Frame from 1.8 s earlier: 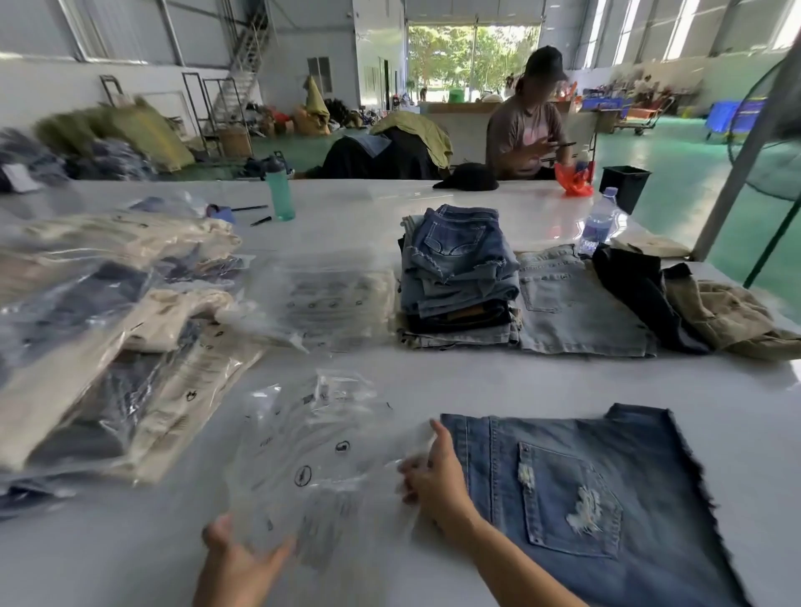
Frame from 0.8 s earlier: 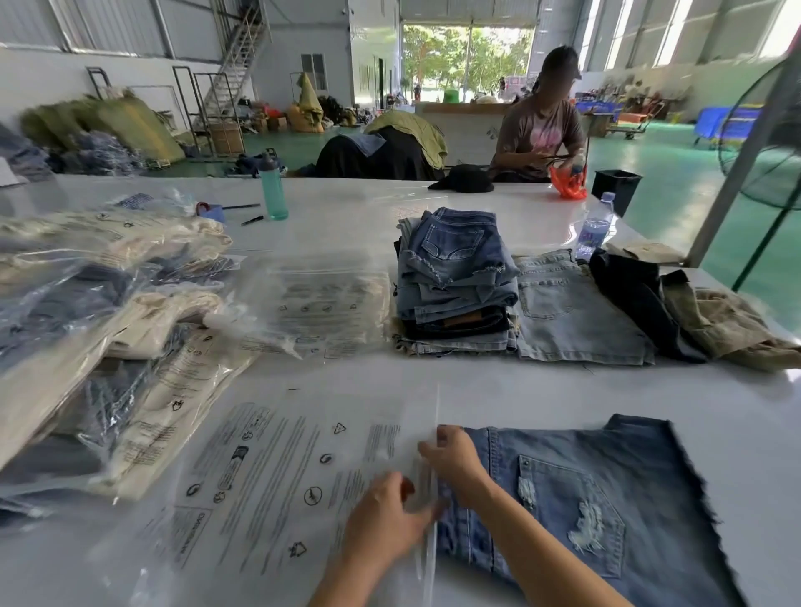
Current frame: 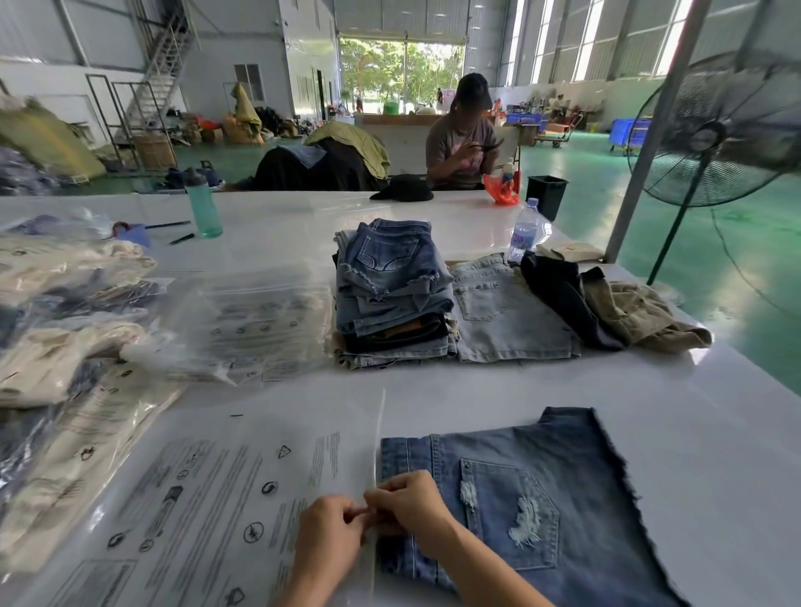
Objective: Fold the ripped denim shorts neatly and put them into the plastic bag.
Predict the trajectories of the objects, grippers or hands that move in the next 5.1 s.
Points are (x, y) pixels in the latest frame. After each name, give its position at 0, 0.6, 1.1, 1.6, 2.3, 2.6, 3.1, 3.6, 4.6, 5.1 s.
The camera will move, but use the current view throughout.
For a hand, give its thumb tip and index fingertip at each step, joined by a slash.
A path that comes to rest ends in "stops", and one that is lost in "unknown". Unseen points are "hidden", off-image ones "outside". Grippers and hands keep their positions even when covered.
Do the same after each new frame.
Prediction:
ripped denim shorts: (523, 504) (523, 504) (523, 504) (523, 522) (522, 548) (543, 514) (517, 517) (437, 529) (384, 534) (336, 531)
clear plastic zip bag: (225, 516) (228, 516) (204, 515) (208, 536) (220, 541) (205, 544) (234, 542) (273, 545) (284, 546) (282, 540)
left hand: (375, 511)/(366, 530) (358, 520)/(354, 542) (358, 483)/(343, 497) (413, 522)/(366, 527) (413, 524)/(375, 532) (356, 512)/(357, 534) (354, 496)/(356, 459) (396, 514)/(410, 437) (414, 550)/(425, 468) unknown
right hand: (363, 499)/(367, 507) (355, 492)/(368, 509) (488, 457)/(485, 412) (509, 496)/(513, 500) (516, 568)/(492, 488) (533, 503)/(520, 447) (517, 560)/(505, 485) (422, 502)/(414, 459) (462, 525)/(464, 538) unknown

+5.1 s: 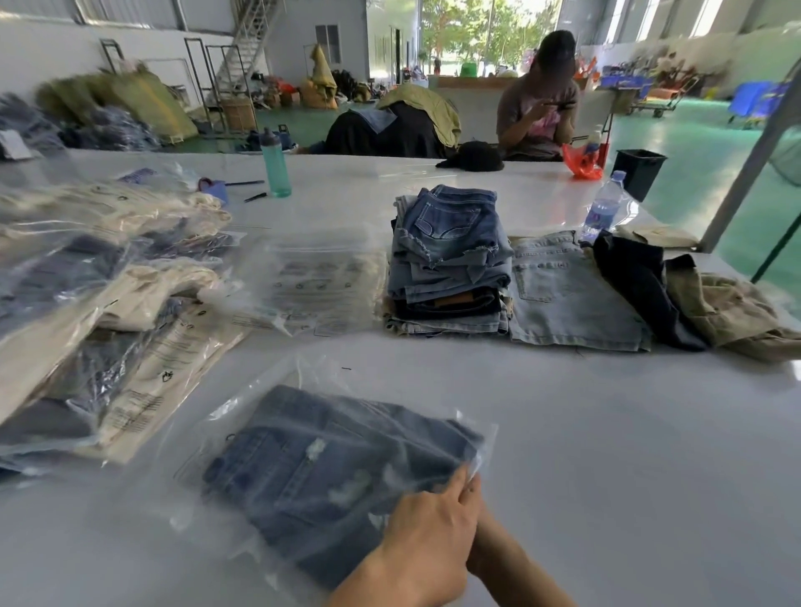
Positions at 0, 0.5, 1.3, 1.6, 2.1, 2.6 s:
ripped denim shorts: (366, 480) (320, 468) (377, 446) (375, 447) (372, 449) (380, 479)
clear plastic zip bag: (316, 477) (314, 471) (356, 451) (361, 450) (356, 453) (363, 487)

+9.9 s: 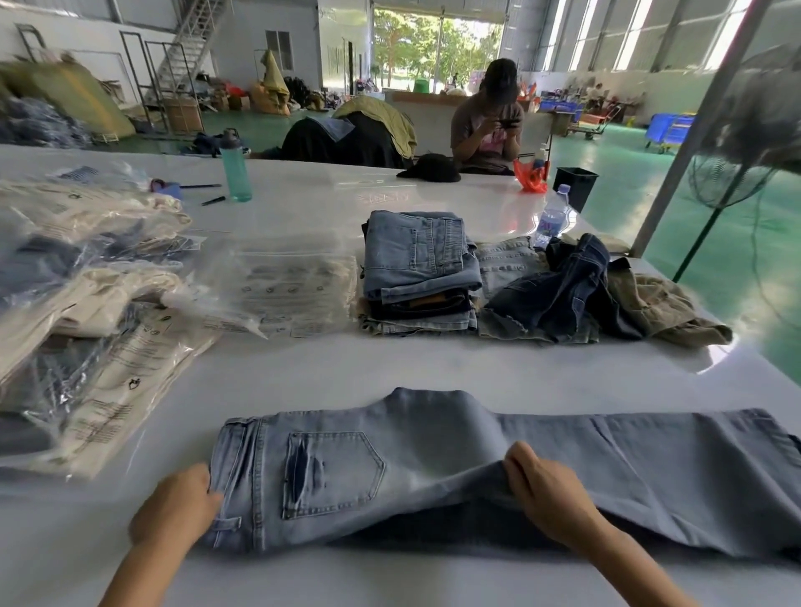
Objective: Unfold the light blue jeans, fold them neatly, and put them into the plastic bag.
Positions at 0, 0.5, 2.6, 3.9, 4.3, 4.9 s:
light blue jeans: (488, 476) (416, 456) (399, 454) (429, 439) (402, 440) (374, 449)
left hand: (209, 487)/(195, 503) (150, 349)/(168, 348) (183, 451)/(155, 457) (303, 488)/(287, 459) (219, 527)/(152, 573) (132, 545)/(112, 586)
right hand: (503, 458)/(513, 471) (526, 259)/(538, 250) (594, 300)/(609, 286) (293, 395)/(317, 400) (284, 364)/(287, 378) (217, 452)/(225, 436)

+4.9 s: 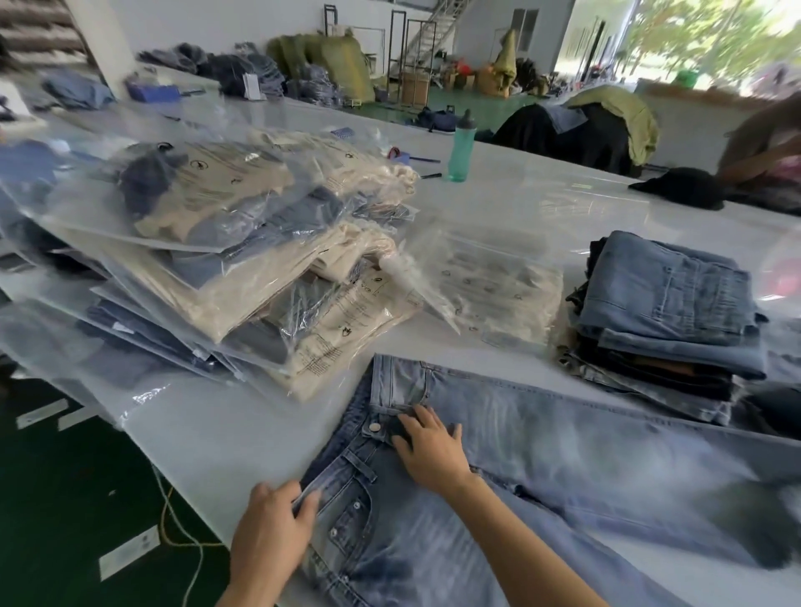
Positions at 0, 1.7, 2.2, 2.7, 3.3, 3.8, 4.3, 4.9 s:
light blue jeans: (538, 507) (533, 530) (547, 520) (597, 539) (569, 548) (616, 579) (632, 581) outside

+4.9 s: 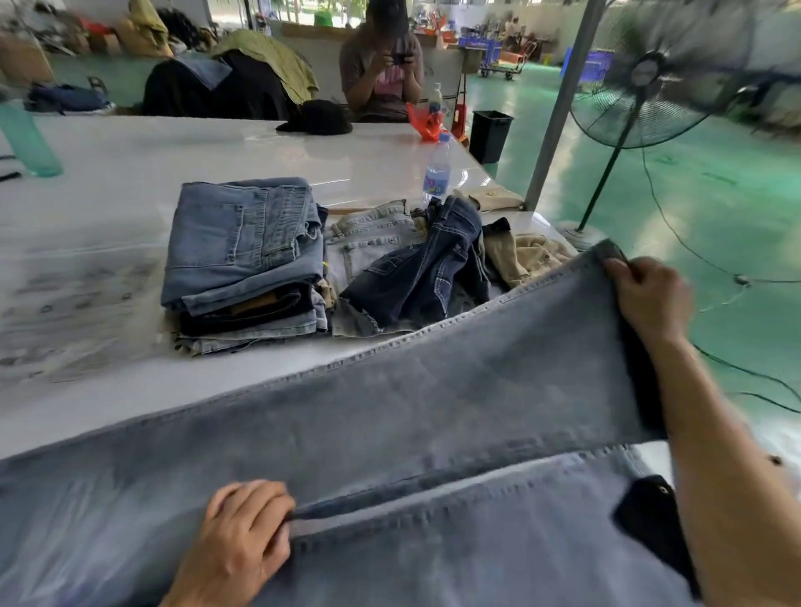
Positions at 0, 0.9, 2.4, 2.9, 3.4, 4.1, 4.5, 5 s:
light blue jeans: (332, 507) (274, 551) (185, 527) (182, 579) outside outside outside outside
left hand: (290, 508)/(296, 500) (308, 567)/(287, 537) outside outside outside outside outside outside
right hand: (607, 260)/(618, 282) (591, 501)/(603, 467) (79, 394)/(76, 389) outside outside outside (199, 566)/(166, 530) (119, 592)/(106, 588)

